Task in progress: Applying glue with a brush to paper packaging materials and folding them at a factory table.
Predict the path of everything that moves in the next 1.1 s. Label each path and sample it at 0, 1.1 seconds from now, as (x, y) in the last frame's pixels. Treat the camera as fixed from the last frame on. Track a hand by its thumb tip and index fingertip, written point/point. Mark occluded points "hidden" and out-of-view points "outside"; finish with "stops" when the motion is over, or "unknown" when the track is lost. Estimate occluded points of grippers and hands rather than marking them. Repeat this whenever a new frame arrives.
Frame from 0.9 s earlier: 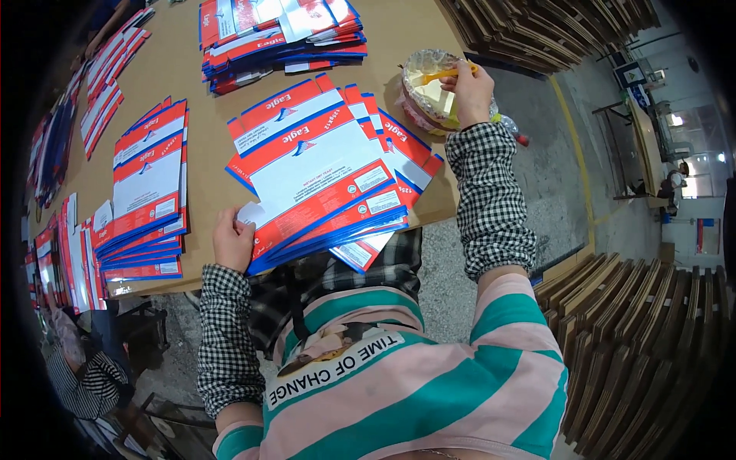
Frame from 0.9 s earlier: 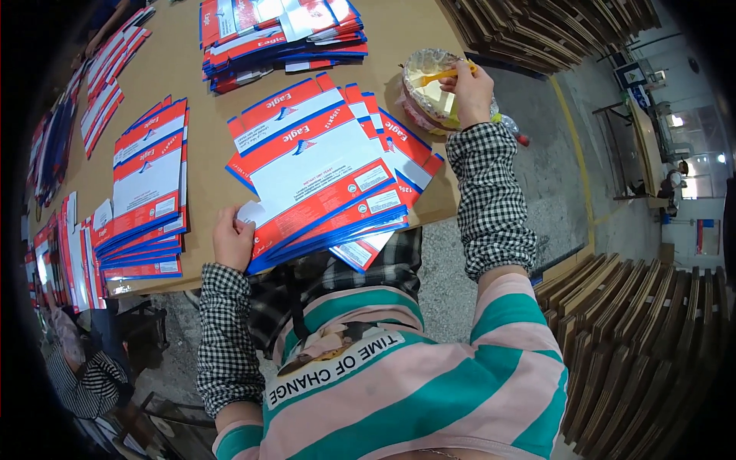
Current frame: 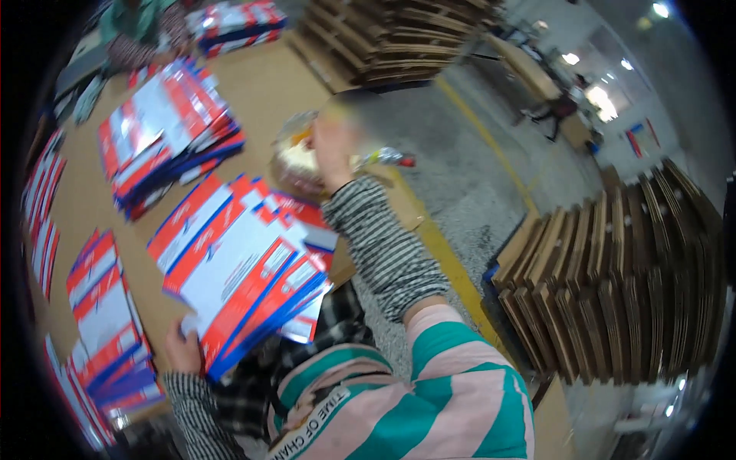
orange-handled glue brush: (307, 133) (254, 214)
left hand: (191, 333)/(187, 319) (186, 319)/(189, 319)
right hand: (315, 120)/(308, 129) (278, 176)/(267, 186)

